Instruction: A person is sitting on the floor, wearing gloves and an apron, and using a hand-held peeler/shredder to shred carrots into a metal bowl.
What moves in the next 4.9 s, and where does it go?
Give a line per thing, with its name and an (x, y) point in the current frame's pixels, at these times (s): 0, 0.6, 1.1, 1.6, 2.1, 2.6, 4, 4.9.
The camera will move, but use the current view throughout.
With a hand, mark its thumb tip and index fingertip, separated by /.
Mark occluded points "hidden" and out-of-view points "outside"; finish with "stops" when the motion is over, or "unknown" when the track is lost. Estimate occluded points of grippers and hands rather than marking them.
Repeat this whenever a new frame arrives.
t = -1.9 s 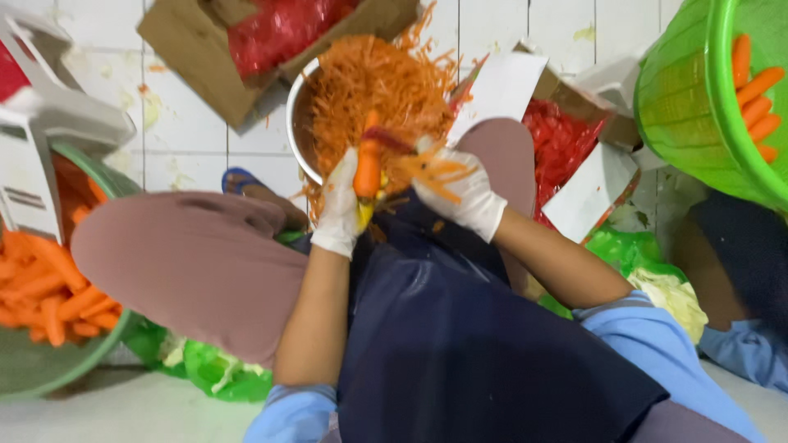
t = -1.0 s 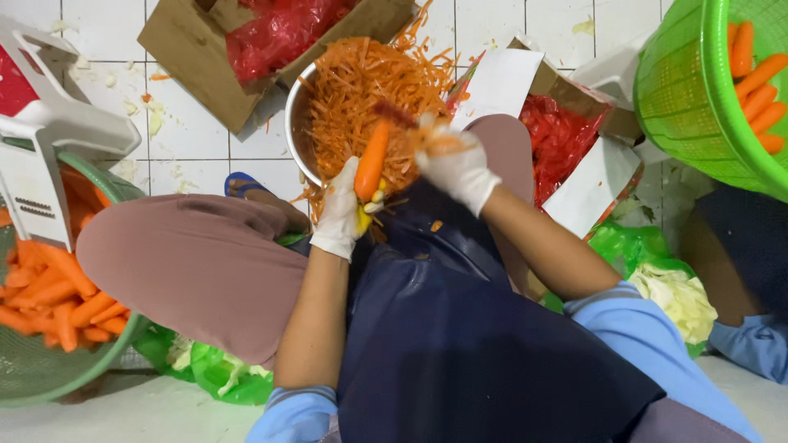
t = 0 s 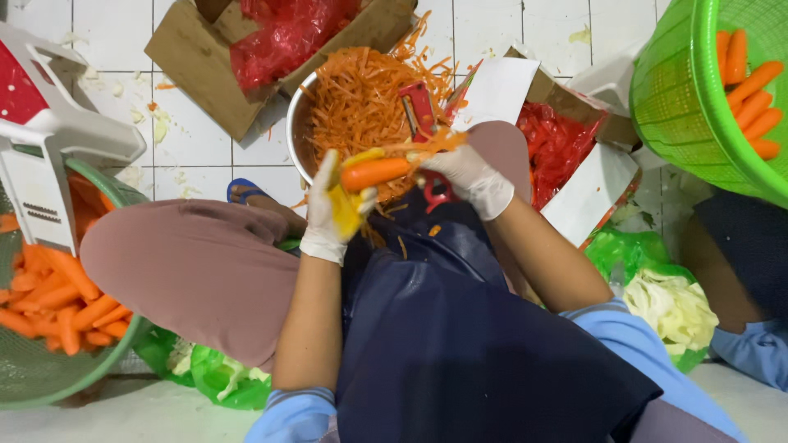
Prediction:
red hand-held peeler: (422, 129) (385, 168) (406, 129) (412, 139) (386, 158) (403, 152) (390, 160) (407, 148)
slender carrot: (376, 172) (365, 166) (367, 171) (379, 184) (364, 176) (359, 181) (366, 177) (375, 181)
left hand: (344, 159)/(375, 160) (384, 188)/(375, 169) (385, 200)/(379, 172) (385, 216)/(400, 190) (381, 179)/(367, 179) (361, 186)/(355, 183) (371, 181)/(357, 179) (405, 193)/(396, 189)
right hand: (403, 175)/(408, 154) (393, 185)/(399, 179) (410, 162)/(420, 148) (397, 163)/(405, 159) (401, 179)/(409, 168) (403, 173)/(416, 162) (402, 184)/(409, 164) (410, 174)/(421, 157)

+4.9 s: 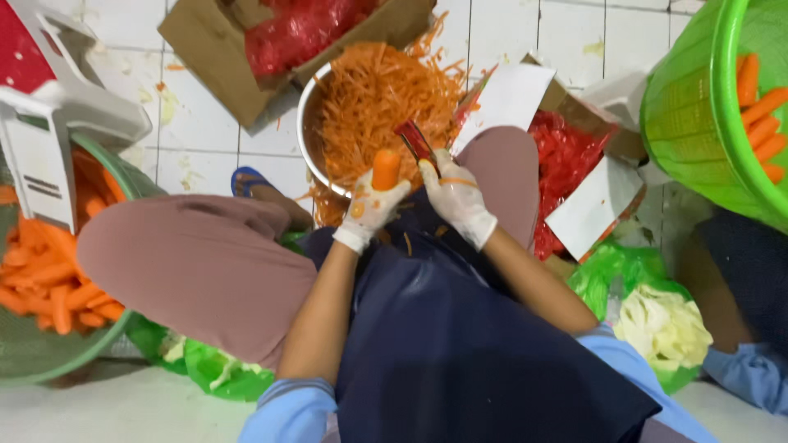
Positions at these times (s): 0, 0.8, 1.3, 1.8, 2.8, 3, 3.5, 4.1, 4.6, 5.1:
red hand-held peeler: (417, 144) (429, 141) (431, 142) (422, 144) (437, 125) (458, 140) (716, 169) (540, 155) (518, 156) (599, 178)
slender carrot: (384, 175) (379, 171) (381, 166) (388, 166) (391, 162) (408, 173) (644, 145) (766, 113) stops
left hand: (413, 189)/(403, 185) (404, 192)/(399, 196) (400, 190)/(389, 173) (407, 188)/(387, 157) (398, 191)/(383, 156) (414, 200)/(408, 166) (681, 161)/(691, 129) (569, 91)/(582, 54) (341, 146)/(338, 121) (427, 143)/(429, 126)
right hand: (419, 171)/(431, 154) (428, 173)/(433, 156) (440, 173)/(444, 157) (431, 174)/(435, 158) (434, 156)/(449, 142) (431, 165)/(439, 153) (720, 158)/(714, 151) (528, 164)/(534, 170) (518, 154)/(524, 167) (571, 183)/(578, 178)

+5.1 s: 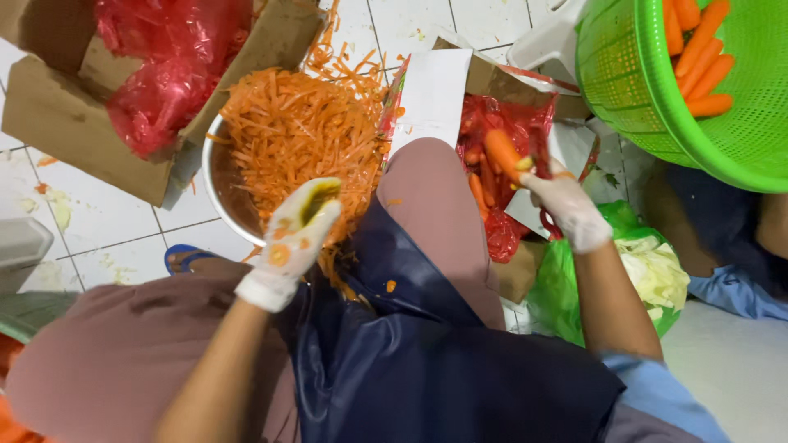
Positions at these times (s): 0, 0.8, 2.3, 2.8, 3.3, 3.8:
red hand-held peeler: (543, 172) (328, 216) (292, 185) (294, 203) (287, 219) (299, 227)
thick carrot: (507, 156) (294, 162) (269, 196) (268, 201) (269, 199) (279, 200)
left hand: (343, 210)/(340, 186) (261, 130)/(269, 120) (245, 165)/(266, 163) (242, 175)/(260, 165) (252, 172)/(273, 175) (262, 173)/(283, 174)
right hand: (515, 186)/(522, 174) (343, 238)/(336, 216) (307, 211)/(310, 201) (313, 215)/(316, 205) (306, 235)/(308, 224) (311, 245)/(314, 232)

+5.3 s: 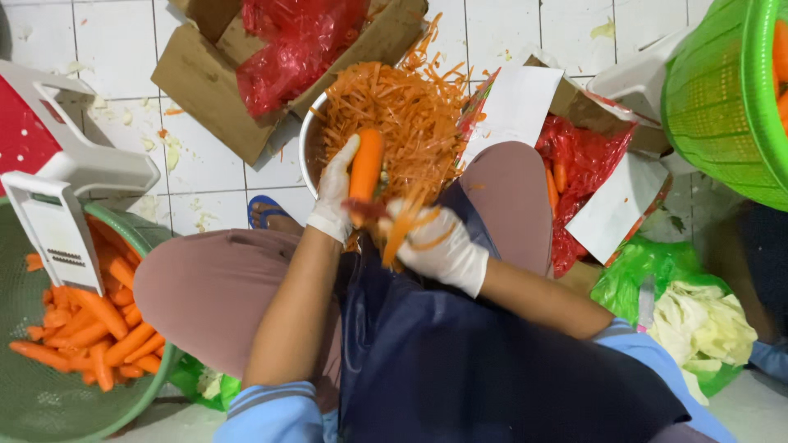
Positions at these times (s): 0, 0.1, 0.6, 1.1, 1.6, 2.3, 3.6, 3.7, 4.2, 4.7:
red hand-held peeler: (373, 212) (374, 199) (371, 213) (373, 209) (375, 203) (426, 171) (373, 213) (377, 198) (379, 220) (402, 150)
thick carrot: (364, 175) (367, 174) (366, 172) (362, 172) (366, 172) (354, 176) (359, 164) (365, 173) (363, 173) (379, 196)
left hand: (360, 144)/(370, 153) (364, 144)/(372, 151) (360, 148)/(378, 158) (355, 141)/(373, 155) (356, 147)/(371, 148) (338, 140)/(358, 153) (343, 142)/(368, 142) (350, 146)/(375, 146) (347, 151)/(364, 145) (383, 170)/(383, 148)
right hand: (389, 226)/(395, 220) (388, 220)/(396, 210) (382, 232)/(387, 218) (402, 222)/(404, 215) (397, 221)/(404, 217) (422, 185)/(429, 177) (391, 233)/(399, 231) (395, 220)/(407, 218) (405, 236)/(408, 233) (416, 180)/(421, 175)

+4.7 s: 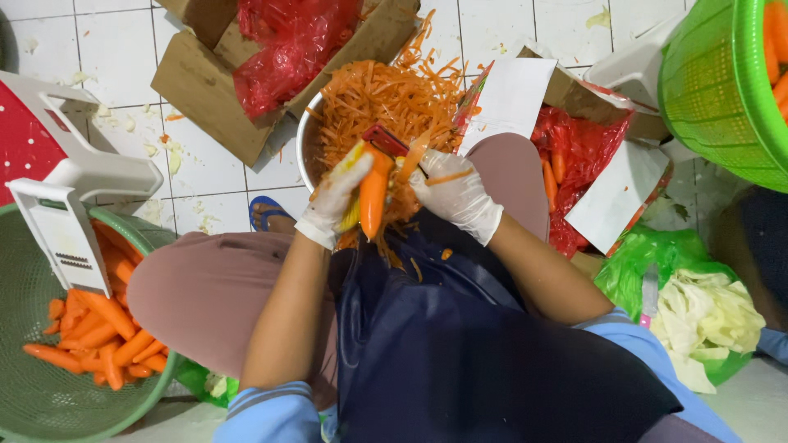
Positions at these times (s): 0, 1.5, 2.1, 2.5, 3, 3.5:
red hand-held peeler: (395, 145) (375, 157) (390, 163) (396, 165) (390, 165) (405, 138)
thick carrot: (374, 192) (352, 174) (363, 183) (361, 176) (358, 169) (362, 169)
left hand: (377, 166)/(377, 144) (364, 187)/(354, 172) (366, 194)/(361, 175) (362, 177)/(359, 171) (384, 174)/(368, 165) (392, 193)/(382, 174)
right hand: (411, 174)/(415, 170) (382, 181)/(396, 166) (396, 186)/(410, 174) (399, 195)/(412, 180) (399, 192)/(412, 169) (403, 172)/(416, 158)

